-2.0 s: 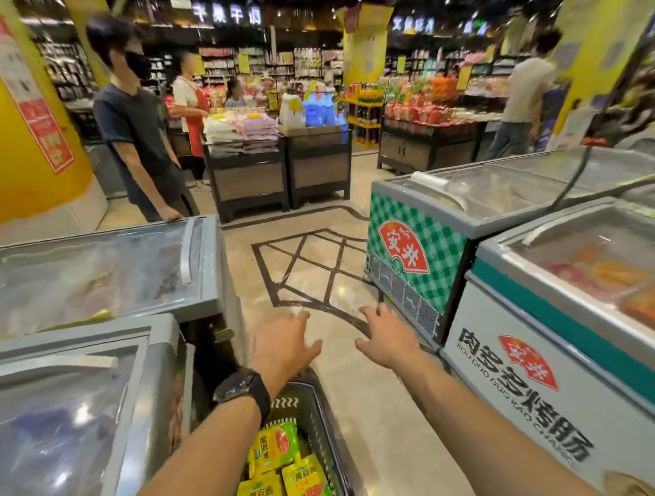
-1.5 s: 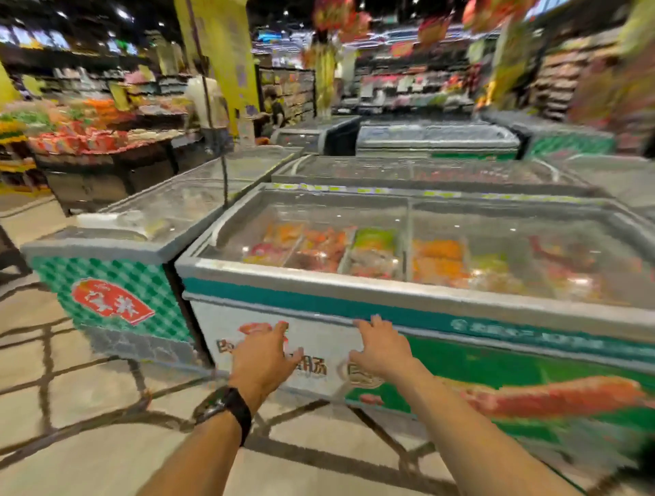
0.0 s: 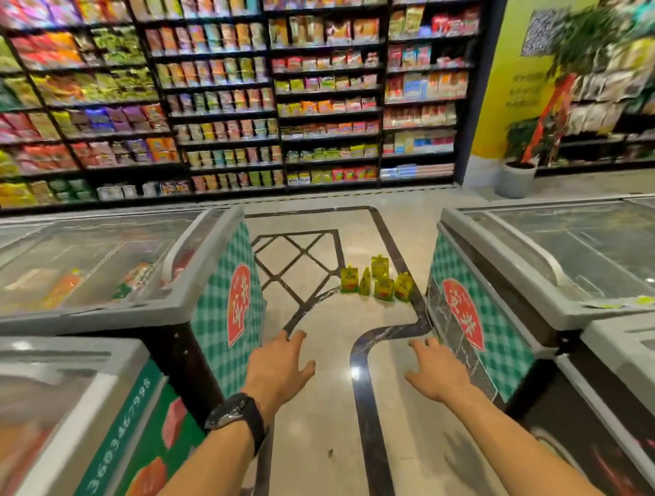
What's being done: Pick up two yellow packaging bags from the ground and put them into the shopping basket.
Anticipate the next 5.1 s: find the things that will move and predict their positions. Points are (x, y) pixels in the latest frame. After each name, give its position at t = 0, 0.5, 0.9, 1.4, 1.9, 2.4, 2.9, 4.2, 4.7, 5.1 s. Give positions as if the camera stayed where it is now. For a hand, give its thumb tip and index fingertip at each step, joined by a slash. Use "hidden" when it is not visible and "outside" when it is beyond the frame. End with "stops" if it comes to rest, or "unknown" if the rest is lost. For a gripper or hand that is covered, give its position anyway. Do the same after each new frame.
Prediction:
yellow soybean paste pouch: (349, 279) (349, 279) (349, 279) (349, 279) (349, 279) (349, 279) (349, 279) (336, 286) stops
left hand: (316, 358)/(305, 330) (312, 260)/(306, 249) (310, 225)/(308, 215) (330, 208)/(325, 202) (340, 201)/(336, 196) (341, 219)/(335, 216) (350, 269)/(347, 261) (336, 282)/(333, 279) stops
right hand: (404, 371)/(410, 338) (369, 280)/(376, 264) (349, 241)/(357, 232) (365, 221)/(372, 216) (367, 210)/(373, 203) (373, 218)/(374, 214) (371, 267)/(363, 264) (358, 274)/(359, 274) (356, 279)/(354, 276) (355, 284)/(356, 284)

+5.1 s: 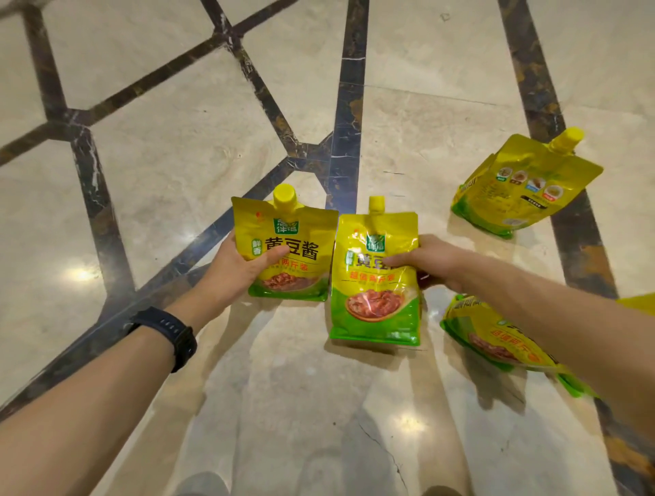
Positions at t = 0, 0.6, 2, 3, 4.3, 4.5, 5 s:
yellow soybean paste pouch: (288, 251) (281, 297) (282, 298) (281, 302) hidden hidden hidden
yellow soybean paste pouch: (376, 277) (375, 277) (369, 315) (368, 312) hidden hidden hidden
left hand: (287, 248)/(276, 228) (287, 287)/(266, 277) (288, 300)/(278, 266) (289, 305)/(279, 270) unknown
right hand: (380, 266)/(381, 257) (378, 286)/(385, 266) (374, 331)/(375, 298) (368, 327)/(374, 293) unknown

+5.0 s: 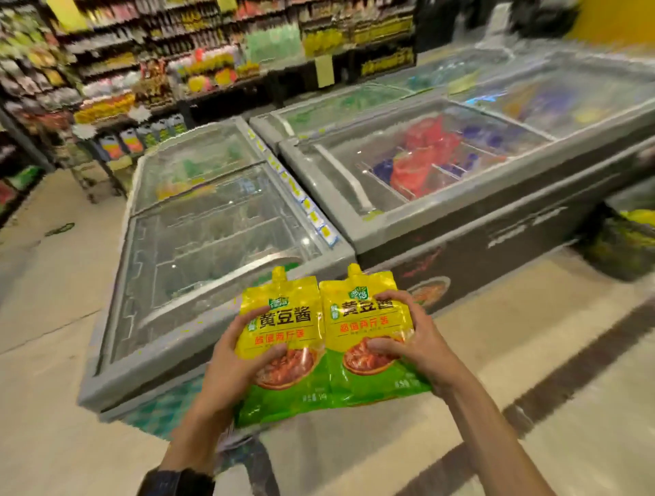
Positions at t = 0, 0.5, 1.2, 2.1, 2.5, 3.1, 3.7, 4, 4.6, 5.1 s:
yellow soybean paste pouch: (281, 350) (487, 276) (605, 208) outside outside (639, 222) (637, 229) (640, 229) (629, 231) (628, 230)
yellow soybean paste pouch: (368, 337) (605, 292) outside outside outside outside outside outside outside outside
left hand: (286, 356)/(273, 313) (510, 271)/(506, 238) (626, 186)/(627, 176) outside outside (654, 212)/outside (645, 219)/outside (637, 217)/outside (654, 223)/outside (654, 223)/outside
right hand: (368, 354)/(377, 304) (593, 311)/(618, 282) outside outside outside outside outside outside outside outside

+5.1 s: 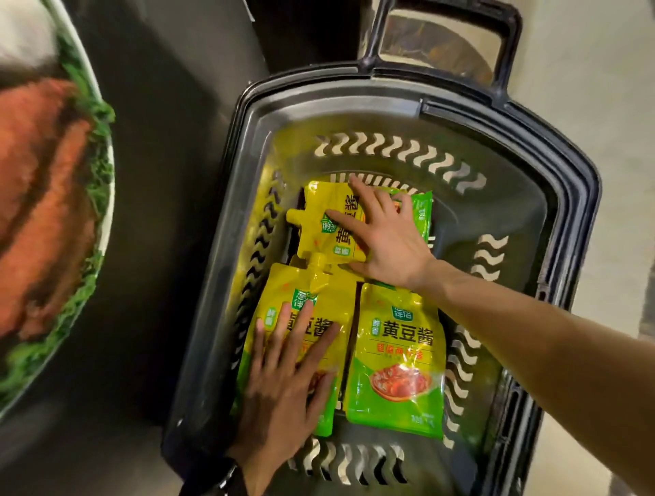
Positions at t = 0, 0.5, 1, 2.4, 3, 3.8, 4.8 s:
left hand: (332, 368)/(330, 321) (334, 364)/(328, 312) (434, 409)/(387, 266) unknown
right hand: (346, 267)/(333, 208) (349, 252)/(342, 204) (568, 396)/(602, 218) unknown

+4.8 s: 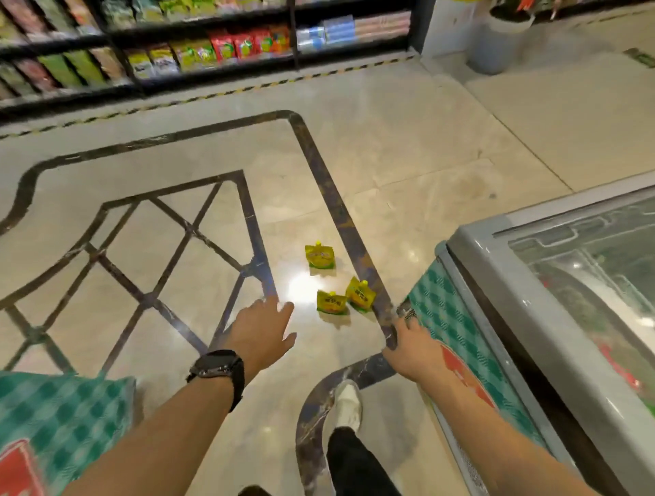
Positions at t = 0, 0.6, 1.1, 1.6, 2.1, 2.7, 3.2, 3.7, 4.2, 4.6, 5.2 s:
yellow soybean paste pouch: (331, 302) (331, 302) (332, 302) (311, 315) (312, 312) (312, 315) (311, 315) (311, 316) (310, 317) (308, 334) (292, 309)
yellow soybean paste pouch: (360, 294) (360, 294) (362, 292) (350, 309) (350, 306) (343, 314) (341, 314) (340, 317) (340, 317) (338, 330) (339, 310)
left hand: (296, 327)/(287, 302) (321, 301)/(322, 283) (326, 294)/(326, 291) (306, 306)/(304, 309) (309, 304)/(310, 300) (314, 311)/(301, 300) (305, 312)/(307, 302) (310, 318)/(306, 307) (312, 320)/(306, 305) (309, 336)/(303, 320) (294, 311)/(286, 287)
right hand: (383, 347)/(392, 321) (368, 304)/(377, 294) (365, 290)/(369, 290) (351, 303)/(353, 301) (344, 313)/(350, 300) (340, 316)/(343, 307) (342, 315)/(344, 302) (337, 321)/(343, 307) (338, 321)/(343, 306) (335, 332)/(340, 316) (336, 314)/(344, 290)

